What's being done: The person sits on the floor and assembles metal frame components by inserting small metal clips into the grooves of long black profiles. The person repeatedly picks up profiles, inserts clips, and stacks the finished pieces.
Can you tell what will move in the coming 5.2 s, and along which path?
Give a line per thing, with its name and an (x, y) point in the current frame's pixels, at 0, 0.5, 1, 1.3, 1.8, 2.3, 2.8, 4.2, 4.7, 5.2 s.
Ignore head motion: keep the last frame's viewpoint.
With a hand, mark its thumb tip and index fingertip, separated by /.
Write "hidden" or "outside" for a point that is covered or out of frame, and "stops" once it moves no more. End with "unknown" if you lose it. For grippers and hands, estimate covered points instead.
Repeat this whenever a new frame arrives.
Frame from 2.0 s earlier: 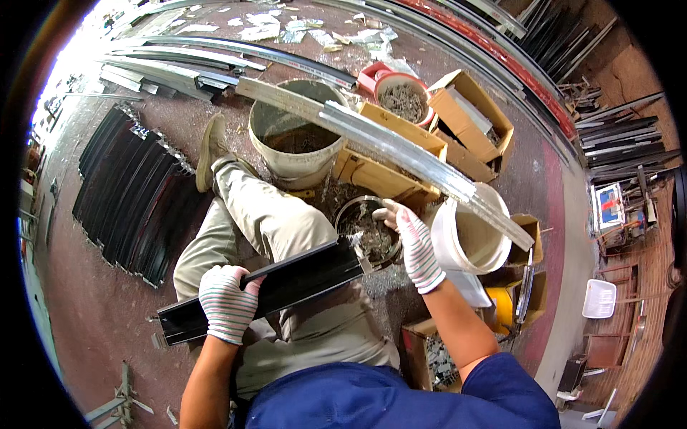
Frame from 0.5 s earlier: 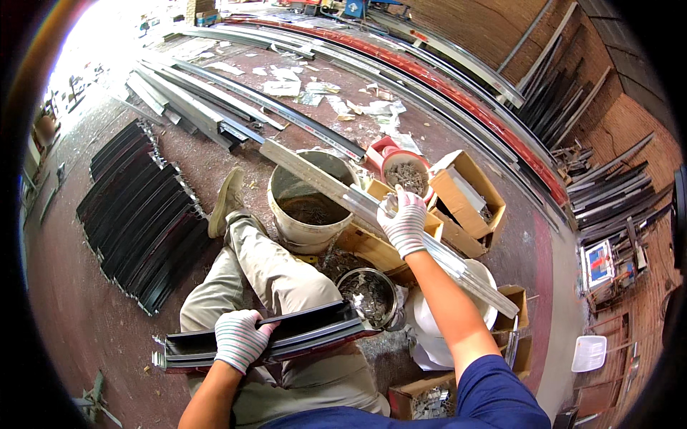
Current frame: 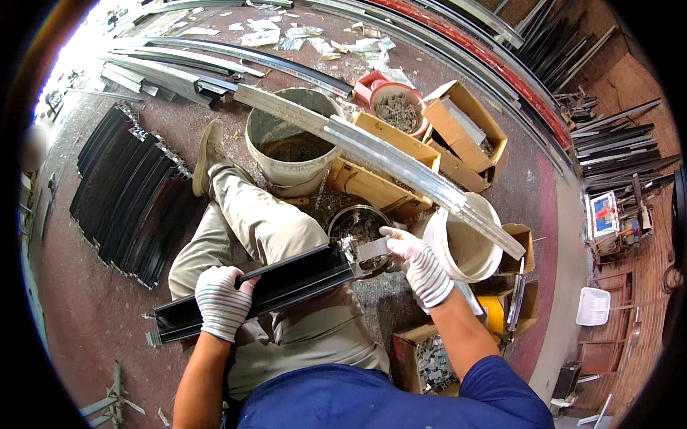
black metal profile with silver end fittings: (260, 293) (262, 293) (263, 292) (266, 291) (273, 285) (279, 276) (284, 280) (284, 283) (284, 283) (280, 286)
silver metal corner bracket: (371, 250) (368, 267) (360, 267) (354, 266) (350, 261) (348, 263) (348, 260) stops
small thin metal clip: hidden hidden hidden hidden hidden hidden (377, 250) (364, 269) (358, 269) (358, 266)
right hand: (389, 243)/(381, 231) (381, 260)/(374, 249) (365, 261)/(370, 243) (359, 268)/(367, 244) (370, 251)/(371, 248) (358, 260)/(358, 257) (378, 246)/(377, 237) (371, 267)/(366, 266) (353, 278)/(363, 262) (355, 275)/(358, 262)

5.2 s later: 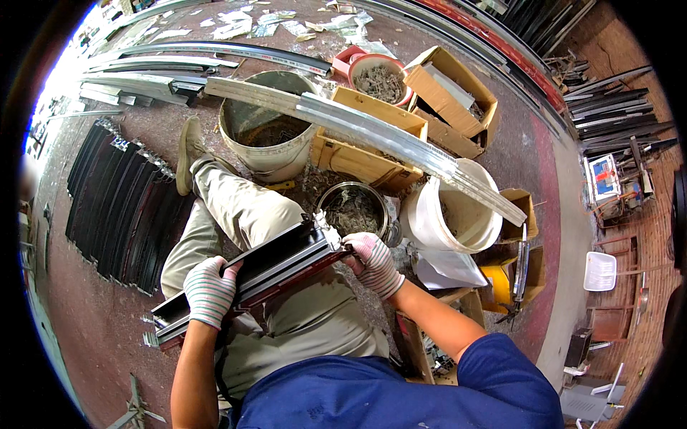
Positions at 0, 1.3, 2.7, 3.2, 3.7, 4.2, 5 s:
black metal profile with silver end fittings: (250, 280) (189, 392) (201, 404) (201, 404) (201, 404) (201, 404) hidden
black metal profile with red tape: hidden (164, 240) (164, 239) (160, 261) (92, 333) (72, 313) (234, 283)
silver metal corner bracket: (333, 238) (219, 346) hidden hidden hidden hidden hidden
left hand: (239, 263)/(226, 272) (198, 381)/(196, 382) (177, 266)/(162, 255) (165, 286)/(161, 281) (125, 345)/(117, 344) (114, 338)/(106, 336) (227, 323)/(213, 317)
right hand: (343, 257)/(345, 243) (341, 196)/(340, 172) (332, 218)/(329, 195) (330, 220)/(330, 197) (334, 208)/(342, 181) (347, 229)/(348, 211) (349, 230)/(353, 220)

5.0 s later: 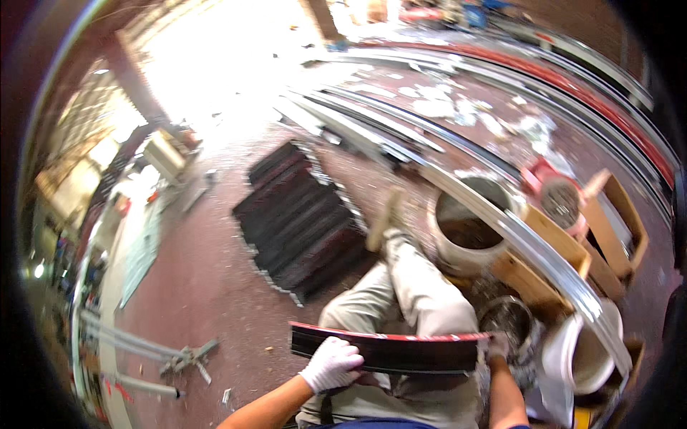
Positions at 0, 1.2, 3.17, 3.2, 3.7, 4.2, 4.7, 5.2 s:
black metal profile with red tape: (386, 351) (393, 359) (397, 357) (398, 357) (397, 357) (400, 360) (407, 361) (408, 360)
small silver metal fitting: hidden (474, 367) (459, 372) (460, 372) (460, 372) (465, 375) (474, 375) (473, 376)
silver metal corner bracket: hidden hidden hidden hidden (589, 313) (536, 341) (497, 364) (493, 369)
left hand: (359, 375)/(353, 366) (390, 382)/(396, 335) (391, 380)/(395, 335) (391, 380)/(395, 335) (391, 380)/(398, 335) (395, 381)/(402, 337) (403, 383)/(411, 338) (404, 383)/(410, 339)
right hand: (484, 340)/(490, 332) (478, 377)/(479, 371) (578, 316)/(592, 298) (579, 317)/(592, 298) (581, 319)/(596, 302) (547, 348)/(543, 337) (500, 374)/(500, 360) (497, 378)/(499, 361)

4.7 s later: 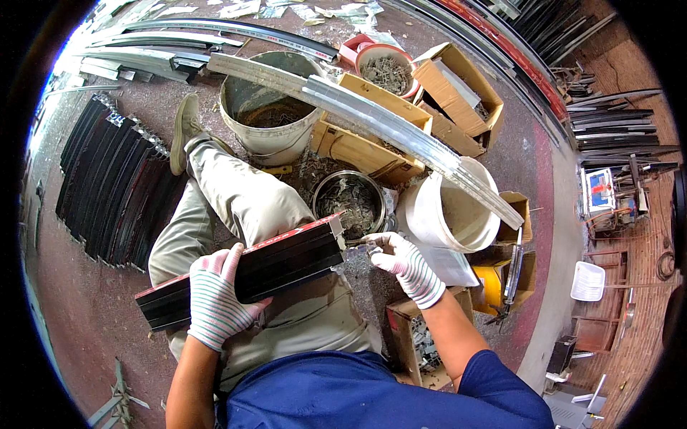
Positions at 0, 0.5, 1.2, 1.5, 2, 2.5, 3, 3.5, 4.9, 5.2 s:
black metal profile with red tape: (249, 275) (249, 273) (249, 273) (247, 274) (246, 275) (232, 278) (227, 278) (242, 276) (243, 273) (246, 272)
silver metal corner bracket: (363, 246) (360, 253) (342, 242) (341, 241) (342, 244) hidden hidden hidden hidden hidden
silver metal corner bracket: hidden hidden hidden hidden hidden hidden (315, 82) (380, 133) (339, 224) (341, 228)
right hand: (371, 258)/(366, 240) (370, 263)/(365, 242) (377, 251)/(371, 229) (383, 258)/(374, 228) (380, 247)/(378, 216) (313, 110)/(319, 75) (311, 86)/(317, 57) (377, 138)/(390, 116) (340, 235)/(350, 195) (367, 196)/(362, 184)

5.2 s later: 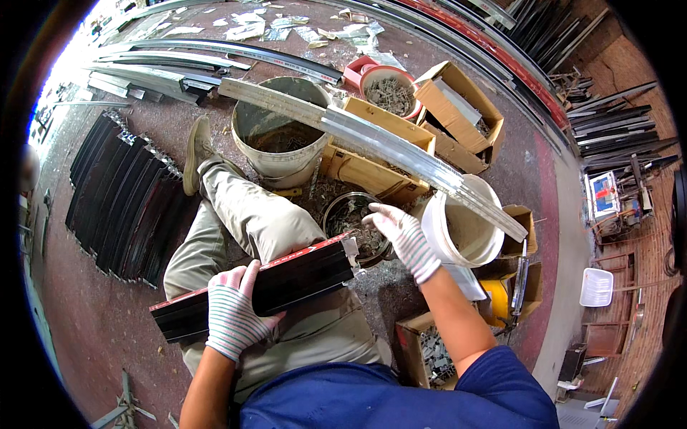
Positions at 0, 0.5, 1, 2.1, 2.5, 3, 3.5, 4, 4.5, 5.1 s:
black metal profile with red tape: (261, 290) (239, 302) (244, 298) (265, 288) (264, 287) (260, 275) (262, 272) (260, 272) (260, 272) (264, 283)
silver metal corner bracket: (350, 248) (348, 251) (351, 244) (341, 247) (335, 243) (327, 230) (327, 229) (326, 227) (326, 228) (340, 247)
small thin metal clip: hidden hidden hidden (377, 239) (364, 231) (347, 226) (347, 226) (340, 227) (335, 229) hidden
left hand: (277, 314)/(257, 263) (283, 314)/(254, 264) (288, 309)/(260, 260) (271, 313)/(257, 259) (270, 313)/(256, 257) (263, 308)/(249, 250) (263, 306)/(251, 251) (261, 304)/(249, 250) (263, 305)/(251, 251) (275, 303)/(261, 264)
right hand: (373, 217)/(369, 206) (354, 249)/(359, 244) (365, 242)/(371, 243) (382, 238)/(385, 235) (371, 225)/(374, 222) (357, 221)/(354, 207) (355, 222)/(350, 209) (348, 225)/(343, 216) (338, 230)/(335, 228) (365, 241)/(366, 225)

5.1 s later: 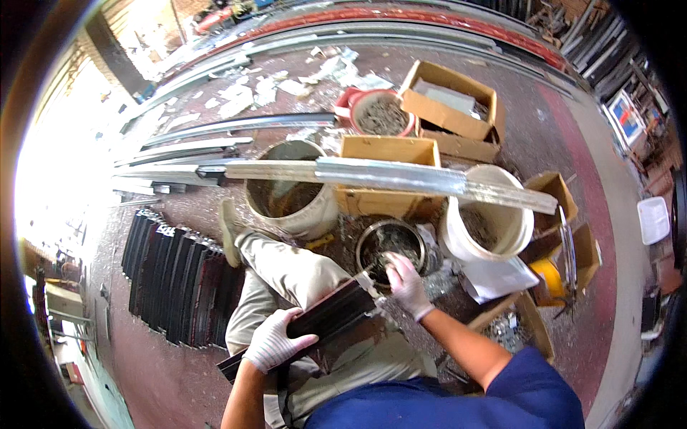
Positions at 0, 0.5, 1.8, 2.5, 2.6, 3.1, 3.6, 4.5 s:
black metal profile with red tape: (305, 327) (246, 328) (279, 344) (301, 333) stops
small thin metal clip: hidden hidden hidden hidden hidden hidden (390, 252) (352, 263)
left hand: (317, 342)/(300, 312) (258, 334)/(240, 319) (246, 366)/(262, 355) (272, 331)/(265, 330) (271, 332)/(265, 331) (271, 334)/(263, 330) (271, 331)/(264, 329) (274, 329)/(266, 329)
right hand: (390, 268)/(388, 253) (425, 271)/(425, 260) (325, 344)/(317, 333) (399, 245)/(400, 241) (397, 259)/(398, 254) (385, 267)/(390, 259) (393, 251)/(387, 248) (357, 263)/(357, 258)

